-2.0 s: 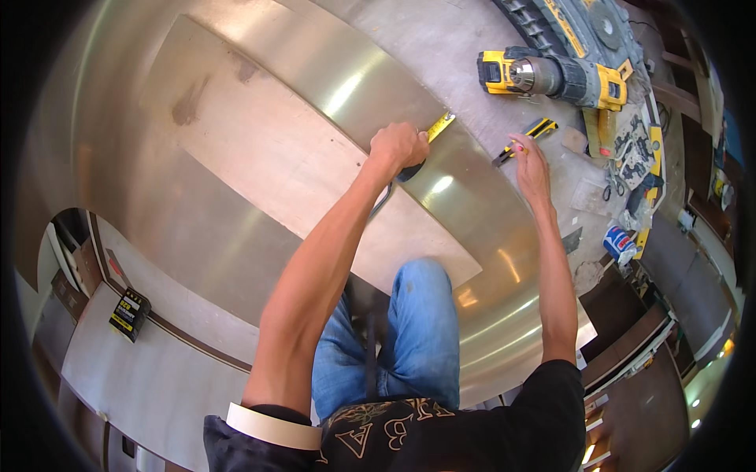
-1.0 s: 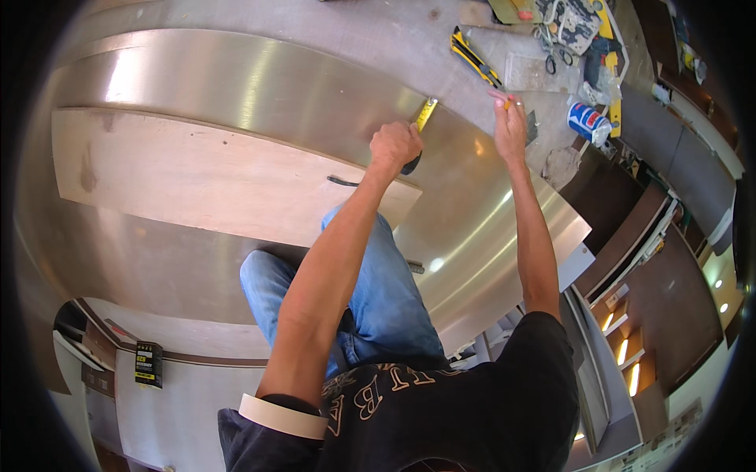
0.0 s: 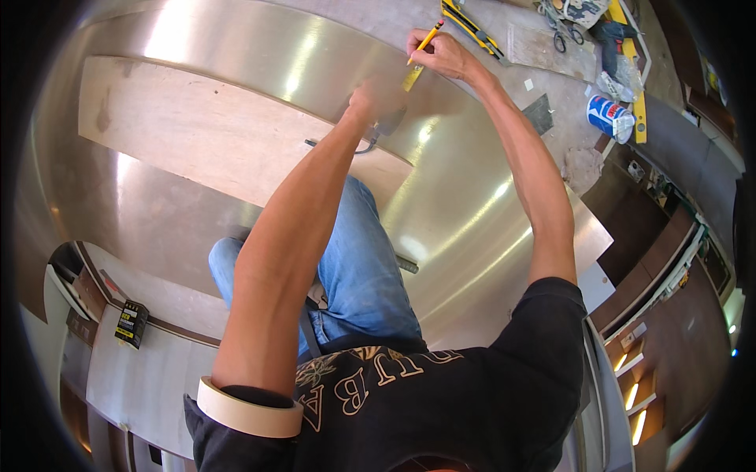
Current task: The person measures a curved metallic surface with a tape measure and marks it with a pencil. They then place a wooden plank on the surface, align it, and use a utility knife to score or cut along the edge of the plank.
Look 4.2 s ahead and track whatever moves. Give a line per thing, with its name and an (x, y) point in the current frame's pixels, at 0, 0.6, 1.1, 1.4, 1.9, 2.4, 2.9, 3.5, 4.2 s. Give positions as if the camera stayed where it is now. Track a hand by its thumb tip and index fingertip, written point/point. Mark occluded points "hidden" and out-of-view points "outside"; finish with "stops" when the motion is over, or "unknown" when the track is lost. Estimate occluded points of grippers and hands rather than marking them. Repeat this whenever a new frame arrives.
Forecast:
yellow and black tape measure: (389, 118) (391, 118) (393, 117) (393, 117) (393, 117) (393, 118) (395, 118) (398, 118) (255, 143)
yellow pencil: (426, 40) (419, 45) (420, 45) (419, 46) (420, 45) (418, 47) (420, 48) (451, 42) (378, 157)
left hand: (401, 89)/(385, 99) (401, 99)/(393, 102) (402, 97)/(394, 101) (403, 98)/(394, 101) (402, 97)/(392, 98) (404, 96)/(394, 99) (403, 95)/(393, 98) (404, 95)/(398, 99) (265, 135)/(272, 133)
right hand: (413, 55)/(419, 55) (413, 60)/(420, 59) (414, 60)/(420, 59) (414, 60)/(420, 59) (414, 61)/(421, 60) (411, 57)/(419, 59) (413, 61)/(417, 62) (431, 46)/(432, 48) (380, 151)/(379, 151)

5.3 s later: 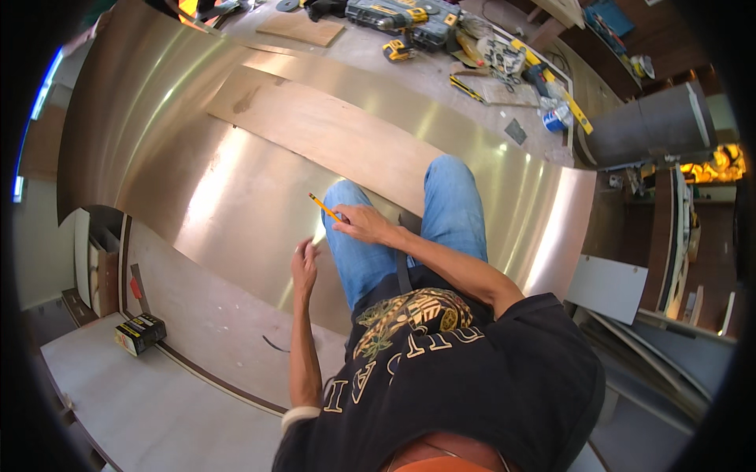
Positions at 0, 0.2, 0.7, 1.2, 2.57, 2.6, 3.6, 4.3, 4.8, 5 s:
yellow and black tape measure: (308, 313) (302, 341) stops
yellow pencil: (327, 210) (347, 204) (268, 284) hidden (282, 344) stops
light wooden plank: (328, 133) (328, 133) (331, 139) (336, 137) (350, 122) (351, 120) (374, 110) (389, 114) stops
left hand: (309, 244)/(312, 238) (343, 203)/(346, 197) (273, 280)/(273, 283) (276, 322)/(265, 321) (345, 150)/(342, 155) (348, 148)/(345, 153) (342, 150)/(336, 154) (340, 140)/(333, 144) stops
right hand: (336, 225)/(335, 213) (346, 217)/(347, 201) (387, 204)/(393, 195) (425, 190)/(435, 184) (393, 110)/(396, 104) (395, 109)/(398, 103) (433, 109)/(438, 99) (471, 142)/(475, 140) stops

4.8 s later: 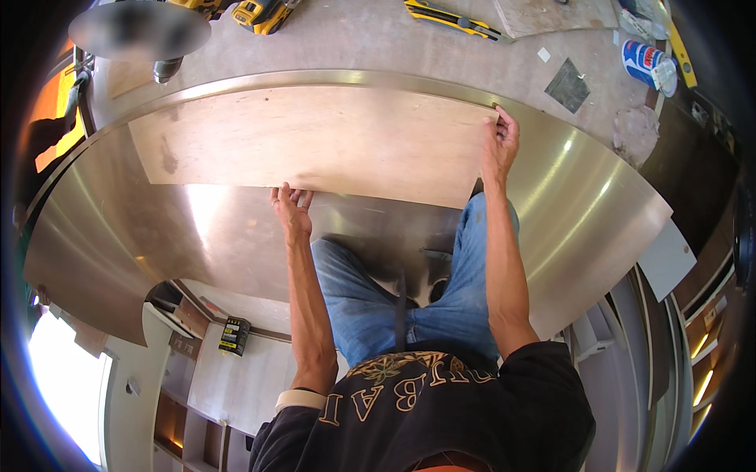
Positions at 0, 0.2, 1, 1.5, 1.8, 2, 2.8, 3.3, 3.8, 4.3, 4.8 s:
light wooden plank: (319, 139) (318, 141) (296, 135) (314, 138) (316, 138) (317, 139) (323, 121) (288, 115) stops
grey utility knife: (438, 254) (438, 254) (438, 254) (438, 254) (438, 254) (438, 254) (438, 254) (456, 257) (480, 261) (512, 266) (311, 129)
left hand: (284, 184)/(282, 178) (282, 185)/(281, 180) (251, 177)/(237, 184) (247, 177)/(233, 186) (247, 177)/(233, 187) (248, 178)/(234, 189) (251, 172)/(240, 178) (288, 245)/(270, 240) (298, 248)/(285, 238) (240, 176)/(227, 171) (231, 123)/(215, 120)
right hand: (487, 120)/(496, 109) (486, 119)/(494, 108) (491, 117)/(500, 107) (488, 118)/(495, 108) (488, 118)/(496, 108) (488, 120)/(495, 108) (497, 260)/(499, 252) (470, 249)/(474, 240) (481, 268)/(486, 260) (518, 249)/(530, 243) (354, 134)/(370, 126)

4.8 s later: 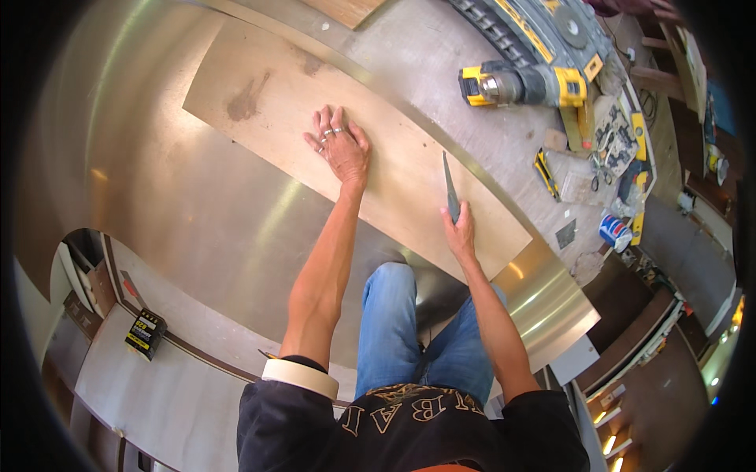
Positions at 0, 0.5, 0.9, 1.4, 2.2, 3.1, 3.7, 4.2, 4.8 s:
grey utility knife: (451, 197) (449, 189) (415, 100) (421, 117) (359, 62) (490, 168) (377, 87) (455, 137) (414, 112)
left hand: (352, 125)/(340, 109) (351, 135)/(340, 113) (348, 137)/(339, 112) (345, 134)/(337, 114) (278, 61)/(266, 55) (272, 60)/(261, 54) stops
right hand: (443, 209)/(454, 208) (443, 219)/(453, 213) (416, 136)/(420, 124) (417, 143)/(422, 133) (368, 90)/(378, 89) (498, 203)/(501, 190) (391, 114)/(397, 105) (469, 174)/(474, 166) (429, 143)/(430, 124)

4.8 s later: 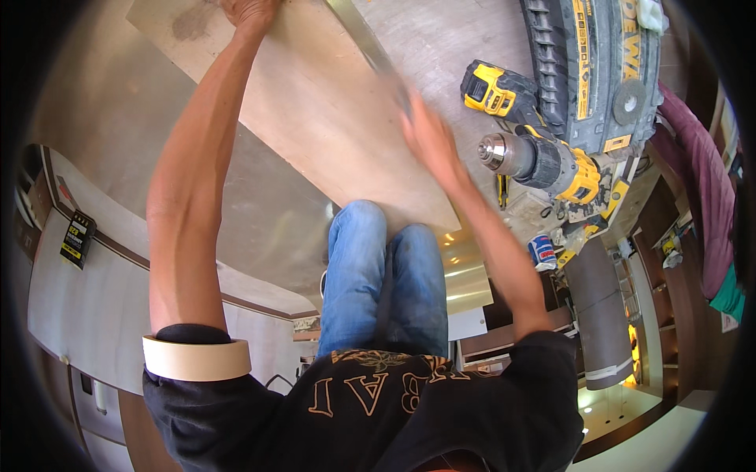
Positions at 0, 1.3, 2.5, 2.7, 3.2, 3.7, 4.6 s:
grey utility knife: (398, 92) (452, 190) (362, 30) outside (445, 182) outside (341, 15)
right hand: (401, 113)/(411, 92) (450, 193)/(457, 187) (362, 42)/(377, 38) (326, 5)/(342, 4) (443, 192)/(450, 183) (324, 11)/(342, 6) (343, 34)/(355, 23)

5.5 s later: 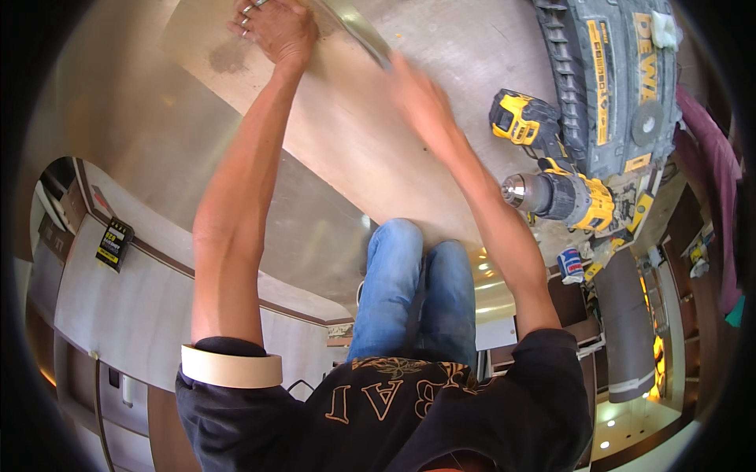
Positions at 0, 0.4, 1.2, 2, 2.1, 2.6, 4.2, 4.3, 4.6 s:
grey utility knife: (378, 54) (441, 135) (376, 12) (445, 126) (448, 117) (460, 176) (483, 228) (484, 231) (479, 196)
left hand: outside (283, 0)/outside (289, 4)/outside outside outside outside outside outside (354, 62)/(347, 42)
right hand: (386, 81)/(394, 63) (437, 140)/(446, 139) (370, 22)/(383, 17) (441, 128)/(447, 115) (443, 123)/(448, 113) (459, 187)/(465, 178) (478, 227)/(484, 222) (483, 238)/(489, 233) (480, 207)/(483, 199)

